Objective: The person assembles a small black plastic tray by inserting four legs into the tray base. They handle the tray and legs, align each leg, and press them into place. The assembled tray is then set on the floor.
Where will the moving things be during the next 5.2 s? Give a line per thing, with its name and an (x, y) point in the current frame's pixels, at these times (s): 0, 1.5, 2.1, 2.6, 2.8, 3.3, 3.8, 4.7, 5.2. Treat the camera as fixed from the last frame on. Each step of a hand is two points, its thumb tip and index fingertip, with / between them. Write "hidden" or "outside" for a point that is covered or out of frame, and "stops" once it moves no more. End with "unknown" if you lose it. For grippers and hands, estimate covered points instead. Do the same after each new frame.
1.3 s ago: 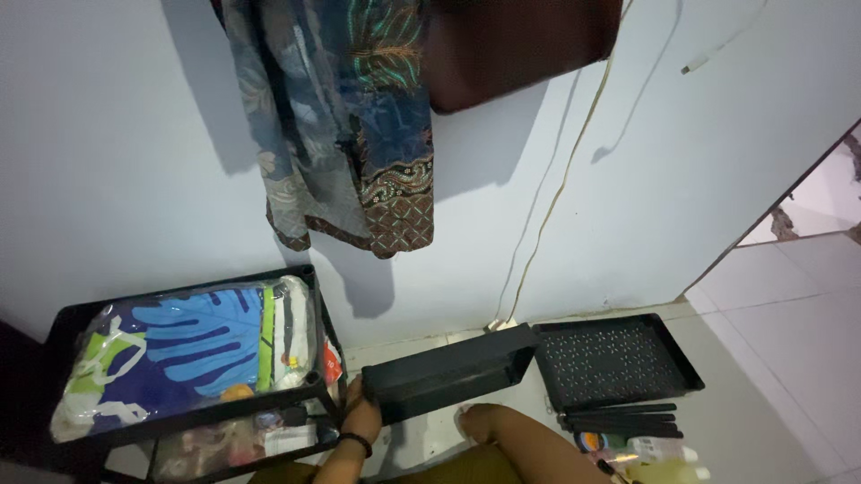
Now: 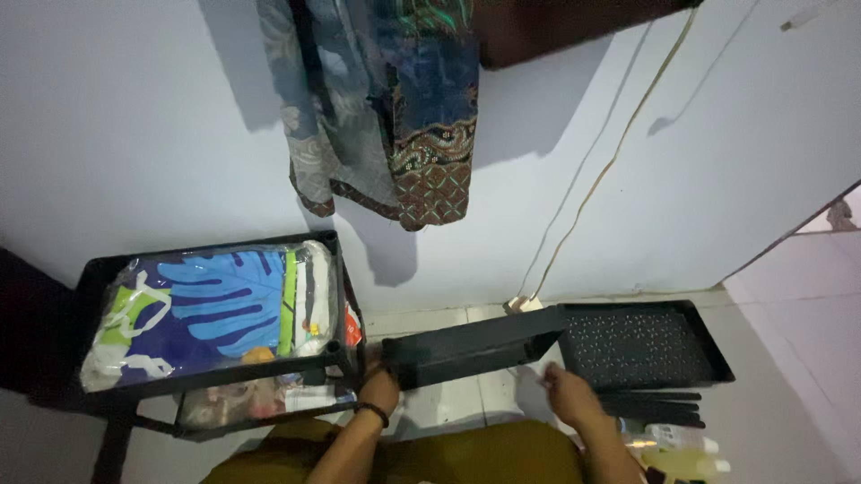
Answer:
black perforated plastic tray: (471, 347) (469, 344) (491, 365) (488, 340) (480, 341) (473, 334) (462, 330) (478, 328) (484, 333)
white tissue: (540, 378) outside hidden hidden hidden hidden hidden hidden hidden
left hand: (394, 367)/(390, 367) (396, 358)/(391, 340) (400, 325)/(401, 317) (402, 311)/(406, 308) (393, 313)/(395, 304) (396, 320)/(379, 305) (382, 331)/(360, 313) (403, 351)/(394, 329) (405, 349)/(397, 331)
right hand: (550, 383)/(547, 377) outside/(656, 481) (536, 346)/(556, 320) (435, 340)/(450, 299) (431, 378)/(423, 374) (435, 423)/(419, 404) (517, 344)/(527, 330) (468, 368)/(468, 363) (505, 351)/(520, 325)

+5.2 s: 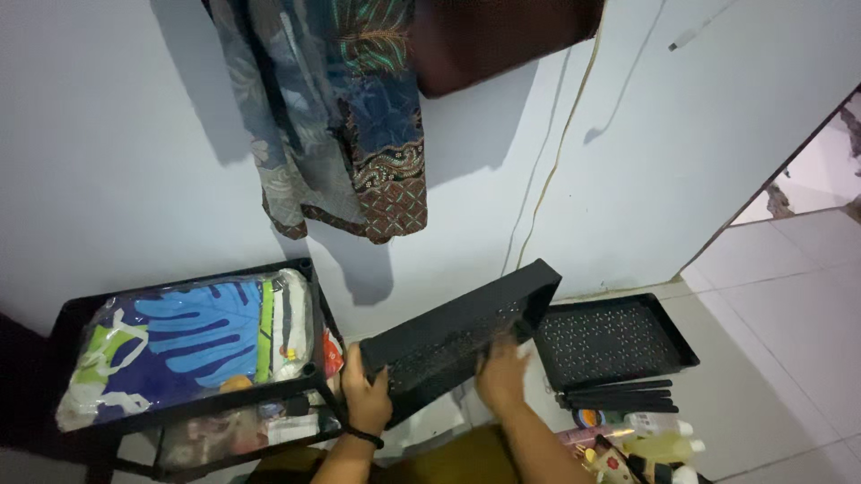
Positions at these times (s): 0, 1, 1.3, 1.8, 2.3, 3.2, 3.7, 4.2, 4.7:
black perforated plastic tray: (457, 342) (472, 364) (447, 357) (450, 375) (447, 377) (444, 384) (448, 381) stops
white corded power socket: (504, 307) (504, 307) (504, 307) (504, 307) (504, 307) (504, 307) (509, 312) (505, 308) (536, 299)
left hand: (383, 365)/(374, 347) (390, 341)/(388, 335) (374, 333)/(373, 330) (375, 356)/(367, 356) (369, 387)/(370, 375) (379, 396)/(374, 384) (390, 391)/(375, 367) (390, 394)/(378, 368) (379, 393)/(382, 383)
right hand: (483, 358)/(494, 332) (446, 348)/(452, 319) (473, 350)/(466, 349) (538, 356)/(537, 350) (528, 355)/(530, 349) (517, 371)/(518, 368) (517, 336)/(526, 329) (505, 323)/(518, 303) (527, 303)/(551, 302)

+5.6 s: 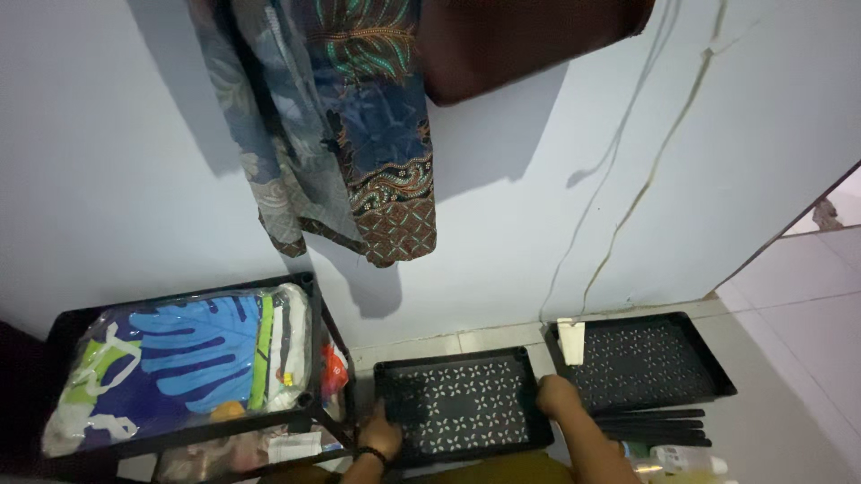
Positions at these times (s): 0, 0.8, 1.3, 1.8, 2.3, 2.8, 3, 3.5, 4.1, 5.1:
black perforated plastic tray: (461, 405) (459, 382) stops
black plastic leg tube: hidden hidden hidden hidden hidden hidden hidden hidden (568, 445) (438, 368)
black plastic leg tube: hidden hidden hidden hidden hidden hidden hidden hidden (564, 448) (432, 370)
black plastic leg tube: hidden hidden hidden hidden hidden hidden hidden hidden (561, 451) (426, 373)
black plastic leg tube: hidden hidden hidden hidden hidden hidden hidden hidden (557, 446) (422, 375)
left hand: (397, 423)/(380, 392) (402, 414)/(384, 405) (403, 416)/(396, 408) outside outside outside outside outside outside (442, 383)/(413, 360)
right hand: (540, 395)/(542, 393) (545, 380)/(541, 379) (544, 386)/(542, 374) outside outside outside outside outside outside/(613, 446) (444, 415)/(453, 376)

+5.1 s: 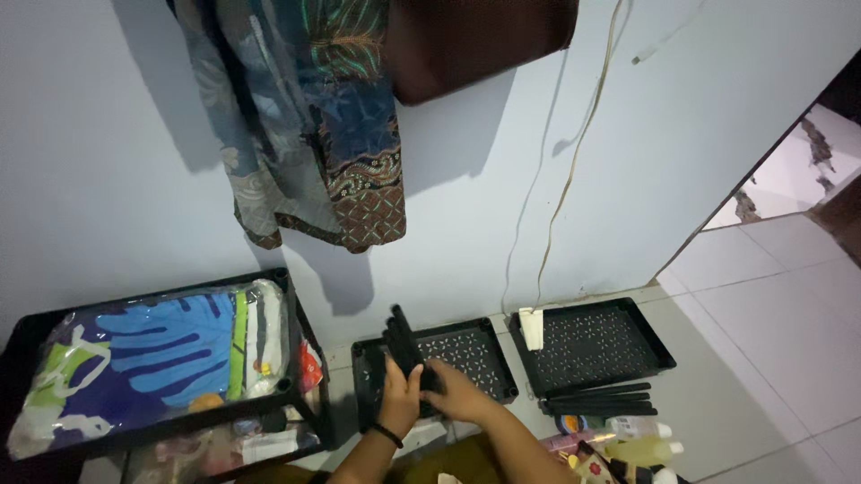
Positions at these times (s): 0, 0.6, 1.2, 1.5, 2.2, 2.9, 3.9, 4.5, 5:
black plastic leg tube: (413, 352) (464, 350) (535, 339) (537, 352) (530, 353) (530, 355) (532, 363) (527, 364) hidden
black plastic leg tube: (408, 355) (399, 370) (393, 386) (392, 387) (392, 386) (395, 386) (395, 380) (425, 372) (490, 301)
black plastic leg tube: (402, 358) (388, 371) (382, 386) (383, 383) (385, 382) (387, 383) (386, 376) (414, 375) (353, 381)
black plastic leg tube: (398, 360) (380, 371) (376, 388) (376, 385) (378, 385) (381, 385) (374, 381) (409, 381) (345, 387)
left hand: (418, 367)/(389, 347) (412, 379)/(393, 367) (403, 389)/(402, 385) (402, 390)/(399, 382) (403, 391)/(398, 384) (404, 391)/(397, 385) (409, 386)/(401, 384) (415, 392)/(407, 367) (371, 386)/(372, 387)
right hand: (421, 395)/(427, 360) (465, 352)/(472, 347) (531, 340)/(538, 339) (535, 349)/(543, 347) (525, 353)/(532, 350) (523, 354)/(530, 347) (534, 360)/(565, 340) (420, 383)/(431, 366) (493, 291)/(498, 283)

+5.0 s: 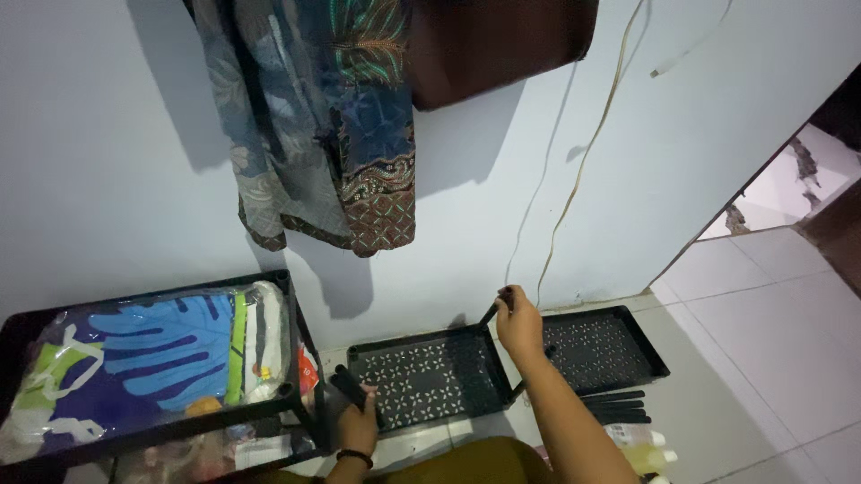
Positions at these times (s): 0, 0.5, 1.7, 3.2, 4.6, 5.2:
black plastic leg tube: (496, 308) (498, 304) (501, 298) (501, 300) (505, 291) (505, 291)
black plastic leg tube: (354, 386) (358, 384) (362, 389) (360, 390) (416, 369) (402, 394)
black plastic leg tube: (346, 391) (350, 391) (355, 394) (353, 395) (355, 410) (353, 401)
right hand: (499, 298)/(504, 290) (502, 292)/(509, 285) (506, 283)/(515, 277) (506, 283)/(517, 281) (407, 371)/(418, 365) (394, 394)/(405, 392)

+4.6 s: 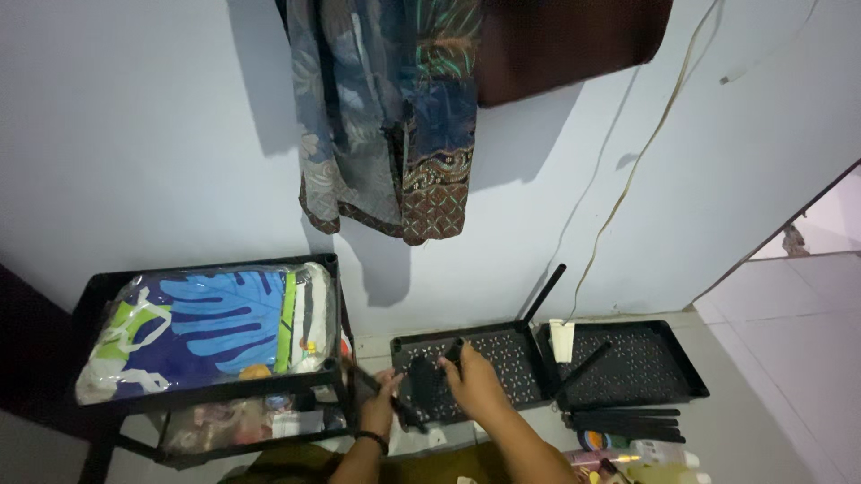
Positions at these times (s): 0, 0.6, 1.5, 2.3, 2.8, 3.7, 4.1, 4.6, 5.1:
black plastic leg tube: (451, 360) (434, 383) (412, 390) hidden hidden (405, 407) stops
black plastic leg tube: (385, 395) (385, 385) (384, 378) (417, 361) (416, 331) (395, 312) stops
left hand: (387, 373)/(394, 372) (400, 374)/(401, 375) (400, 370)/(397, 371) (408, 383)/(406, 354) (398, 428)/(405, 395) (401, 426)/(404, 388) (403, 438)/(403, 389) (401, 430)/(403, 392) (397, 418)/(397, 389)
right hand: (442, 361)/(453, 357) (427, 383)/(437, 382) (406, 395)/(413, 379) (414, 353)/(416, 344) (420, 318)/(428, 316) (389, 306)/(394, 299) (388, 310)/(393, 300) (393, 309)/(396, 296) (419, 318)/(421, 298)

